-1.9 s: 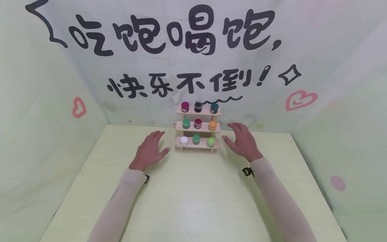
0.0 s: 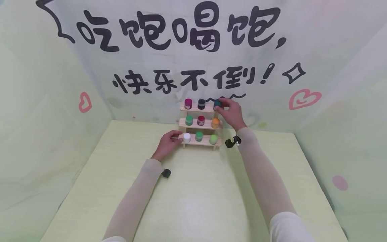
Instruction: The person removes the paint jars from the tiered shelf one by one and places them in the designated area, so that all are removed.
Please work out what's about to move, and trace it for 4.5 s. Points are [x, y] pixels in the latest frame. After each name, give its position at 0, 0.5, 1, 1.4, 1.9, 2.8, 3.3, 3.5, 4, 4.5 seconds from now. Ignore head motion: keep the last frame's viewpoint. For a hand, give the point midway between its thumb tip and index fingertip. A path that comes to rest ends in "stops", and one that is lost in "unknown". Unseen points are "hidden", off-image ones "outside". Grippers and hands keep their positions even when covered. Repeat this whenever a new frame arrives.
teal paint jar: [218, 105] [217, 106] [215, 111] [211, 119] [205, 130] [190, 150] [187, 158] stops
right hand: [218, 103] [217, 104] [216, 109] [211, 118] [204, 130] [190, 150] [186, 157] [185, 158] [185, 157] [188, 153]

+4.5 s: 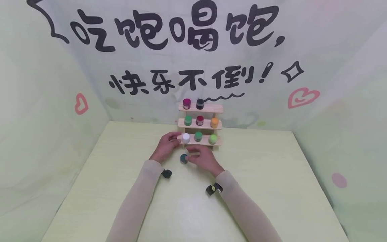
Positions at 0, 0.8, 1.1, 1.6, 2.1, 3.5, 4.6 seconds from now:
black paint jar: [200, 104] [200, 104] [200, 104] [200, 104] [200, 104] [202, 105] [205, 123]
right hand: [187, 153] [191, 139] [192, 133] [197, 119] [203, 106] [201, 105] [203, 123]

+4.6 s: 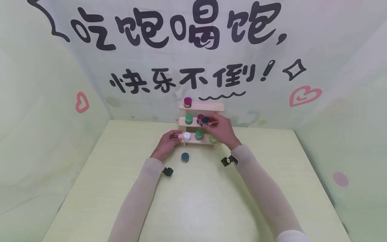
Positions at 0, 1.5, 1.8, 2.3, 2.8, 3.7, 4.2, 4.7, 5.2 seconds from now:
black paint jar: [206, 122] [199, 151] [198, 155] stops
right hand: [204, 121] [198, 153] [198, 157] [198, 159] [199, 156] [200, 138] [198, 121] [197, 109] [192, 99]

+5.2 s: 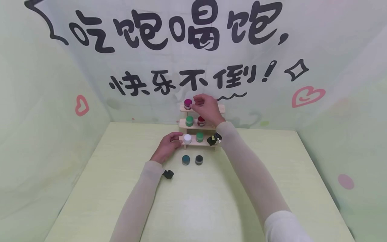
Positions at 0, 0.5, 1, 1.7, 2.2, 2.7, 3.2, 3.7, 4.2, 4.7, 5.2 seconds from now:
magenta paint jar: [188, 104] [188, 104] [189, 107] [197, 122] [205, 134] [211, 145] [213, 154] [215, 161] stops
right hand: [192, 101] [187, 102] [188, 105] [196, 121] [204, 133] [211, 146] [213, 155] [215, 162] [215, 163] [214, 161] [217, 151]

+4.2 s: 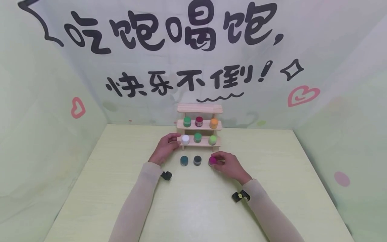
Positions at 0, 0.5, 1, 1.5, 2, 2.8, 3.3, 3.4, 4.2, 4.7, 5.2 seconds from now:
orange paint jar: [214, 124] [214, 124] [214, 124] [214, 124] [214, 124] [214, 123] [213, 125] [213, 125] [208, 136] [202, 145] [197, 152]
right hand: [213, 163] [212, 161] [215, 151] [217, 137] [220, 123] [214, 122] [213, 124] [212, 124] [207, 136] [202, 144] [196, 153]

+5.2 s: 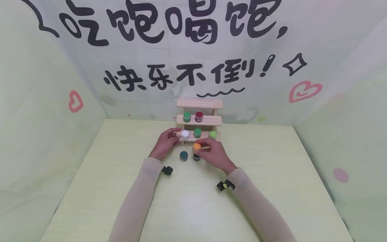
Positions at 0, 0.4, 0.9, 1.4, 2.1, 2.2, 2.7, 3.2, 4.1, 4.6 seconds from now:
orange paint jar: [197, 148] [192, 154] [187, 161] [184, 167] stops
right hand: [196, 148] [192, 154] [187, 161] [182, 168] [182, 169] [182, 169] [184, 166] [186, 156] [198, 132] [203, 120]

